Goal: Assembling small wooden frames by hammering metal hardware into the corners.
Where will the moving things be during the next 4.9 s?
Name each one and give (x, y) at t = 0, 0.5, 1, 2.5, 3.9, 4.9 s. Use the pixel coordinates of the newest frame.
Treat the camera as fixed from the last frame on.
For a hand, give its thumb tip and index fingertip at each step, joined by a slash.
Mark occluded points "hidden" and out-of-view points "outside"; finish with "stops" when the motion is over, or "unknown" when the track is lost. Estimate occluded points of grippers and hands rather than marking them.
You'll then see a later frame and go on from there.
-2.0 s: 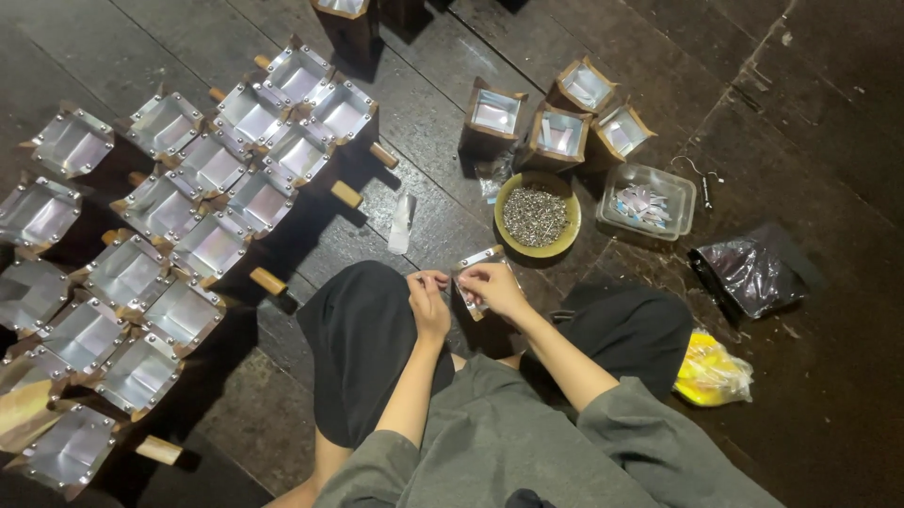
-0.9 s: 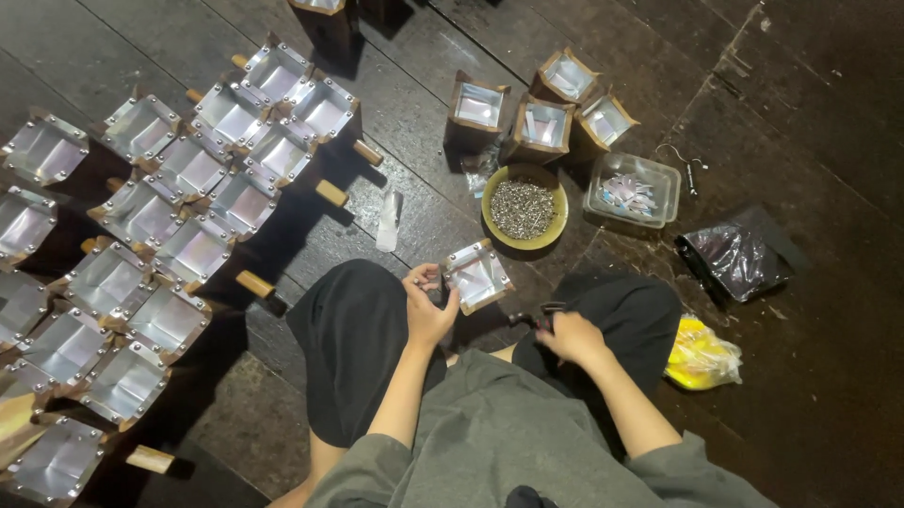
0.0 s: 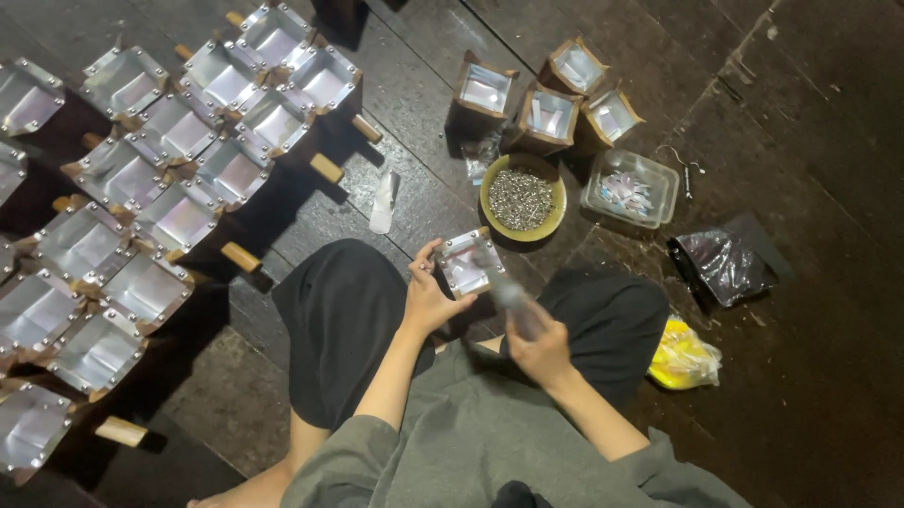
red-handled claw hammer: (511, 294) (483, 294) (471, 287) (586, 309) stops
left hand: (476, 297)/(430, 269) (476, 297)/(432, 267) (474, 301)/(431, 269) (462, 284)/(453, 272) (476, 288)/(465, 284) (487, 266)/(468, 257)
right hand: (507, 326)/(512, 302) (484, 318)/(483, 301) (482, 320)/(479, 294) (494, 287)/(488, 278) (473, 276)/(492, 260) (479, 281)/(502, 249)

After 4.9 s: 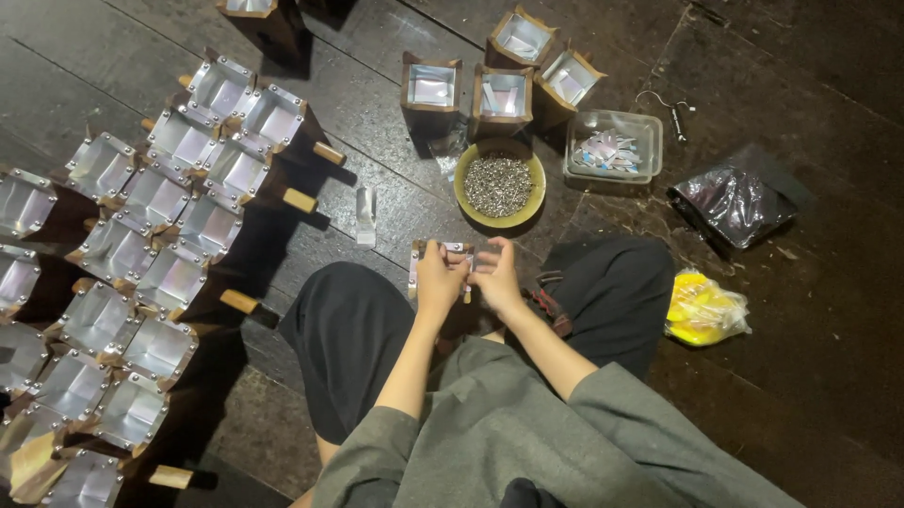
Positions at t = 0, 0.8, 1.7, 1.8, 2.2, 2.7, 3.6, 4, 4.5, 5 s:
red-handled claw hammer: (549, 303) (549, 303) (549, 303) (549, 303) (544, 295) (539, 287) (542, 269) (549, 270) (537, 293) (529, 286)
left hand: (470, 263)/(450, 258) (450, 245)/(463, 239) (468, 252)/(468, 250) (468, 252)/(468, 250) (468, 253)/(468, 249) (471, 253)/(470, 248) (469, 260)/(475, 257) (469, 259)/(474, 251) (467, 266)/(440, 236) (460, 262)/(429, 245)
right hand: (469, 278)/(486, 242) (466, 282)/(471, 264) (467, 282)/(473, 266) (467, 282)/(473, 266) (505, 278)/(505, 266) (534, 303)/(545, 292) (530, 302)/(526, 291) (540, 297)/(548, 262) (530, 303)/(548, 278) (457, 246)/(455, 246)

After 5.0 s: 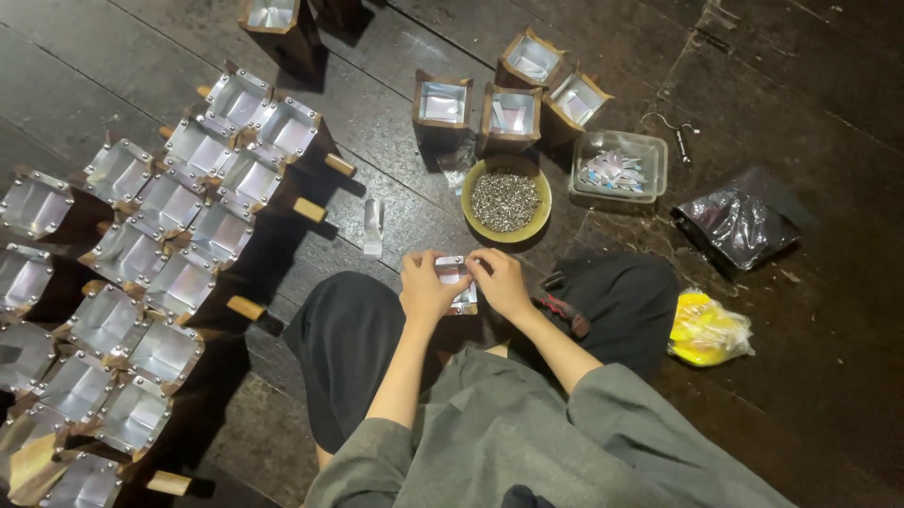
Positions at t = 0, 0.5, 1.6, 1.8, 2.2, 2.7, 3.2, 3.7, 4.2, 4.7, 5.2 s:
red-handled claw hammer: (561, 308) (561, 308) (561, 308) (561, 308) (561, 308) (561, 308) (561, 308) (532, 308) (540, 297) (484, 288) (483, 301)
right hand: (469, 265)/(467, 264) (513, 222)/(510, 218) (511, 219)/(515, 217) (511, 223)/(512, 215) (493, 259)/(491, 250) (480, 268)/(480, 263) (474, 264)/(477, 266) (538, 288)/(557, 291) (552, 307)/(554, 300) (508, 310)/(510, 280) (506, 312)/(507, 295)

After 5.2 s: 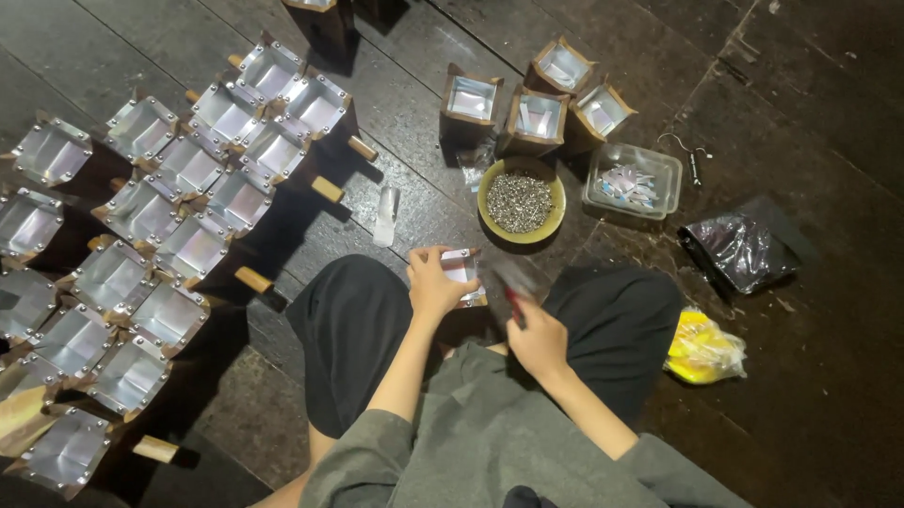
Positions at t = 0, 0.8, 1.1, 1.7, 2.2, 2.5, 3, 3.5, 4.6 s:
wooden frame with metal liner: (458, 278) (458, 277) (463, 269) (475, 273) (484, 279) (487, 282) (481, 276) (485, 285) (484, 287)
red-handled claw hammer: (511, 299) (545, 300) (563, 307) (556, 307) (572, 306) (572, 306) (572, 306) (562, 314) (505, 286)
left hand: (480, 282)/(448, 255) (463, 278)/(424, 245) (438, 264)/(440, 240) (514, 280)/(514, 273) (502, 322)/(507, 310) (456, 289)/(459, 288) (449, 283)/(451, 281) (451, 271)/(455, 265) (457, 271)/(465, 267)
right hand: (515, 316)/(517, 299) (542, 330)/(544, 305) (555, 310)/(554, 310) (560, 283)/(552, 274) (501, 297)/(490, 295) (497, 306)/(506, 281) (511, 310)/(505, 288) (554, 311)/(571, 312) (505, 315)/(509, 289)

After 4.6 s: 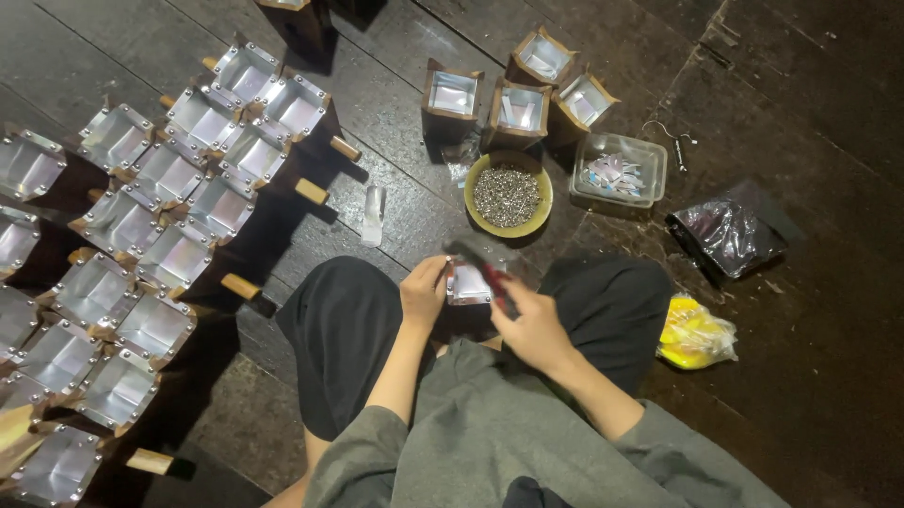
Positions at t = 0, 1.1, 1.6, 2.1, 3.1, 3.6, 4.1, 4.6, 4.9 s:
red-handled claw hammer: (487, 278) (547, 308) (541, 303) (532, 296) stops
left hand: (443, 266)/(450, 261) (455, 267)/(456, 250) (450, 251)/(452, 256) (436, 265)/(446, 266) (449, 272)/(429, 277) (451, 275)/(429, 275) (452, 275)/(436, 265) (448, 276)/(434, 266) (454, 278)/(426, 270)
right hand: (491, 307)/(494, 282) (545, 312)/(545, 312) (499, 267)/(502, 264) (471, 282)/(476, 279) (517, 210)/(520, 203) (520, 207)/(521, 202) (443, 263)/(442, 260) (446, 264)/(449, 265) (519, 282)/(532, 289)

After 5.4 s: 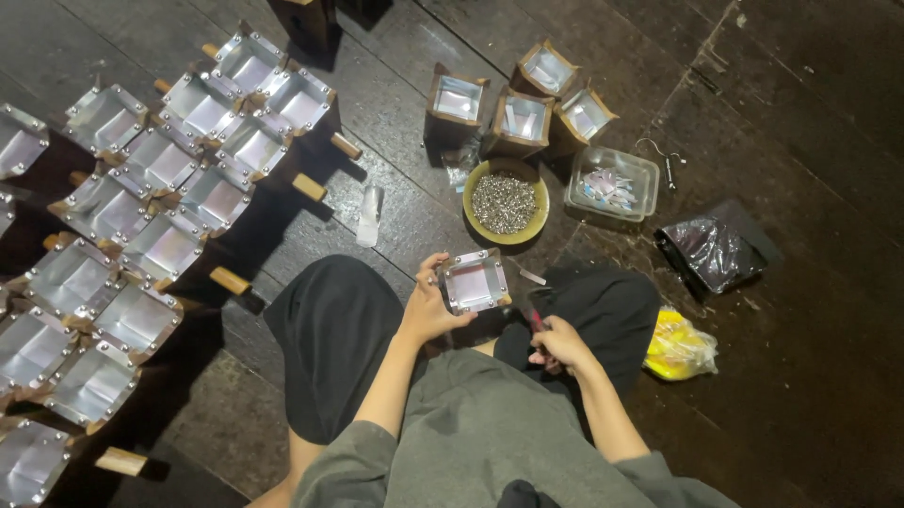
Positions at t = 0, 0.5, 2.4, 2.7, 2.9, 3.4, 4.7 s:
wooden frame with metal liner: (473, 282) (474, 283) (21, 17) (67, 43) (79, 56) (31, 67) (31, 67)
red-handled claw hammer: (534, 316) (475, 301) hidden hidden hidden (484, 308) (536, 342)
wooden frame with metal liner: (456, 103) (456, 103) (456, 103) (456, 103) (456, 103) (456, 103) (470, 286)
left hand: (476, 315)/(435, 283) (477, 316)/(437, 281) (50, 63)/outside (91, 84)/(3, 25) (101, 98)/(12, 37) (362, 125)/(358, 90) (471, 309)/(462, 302)
right hand: (535, 343)/(538, 330) (488, 327)/(488, 309) unknown

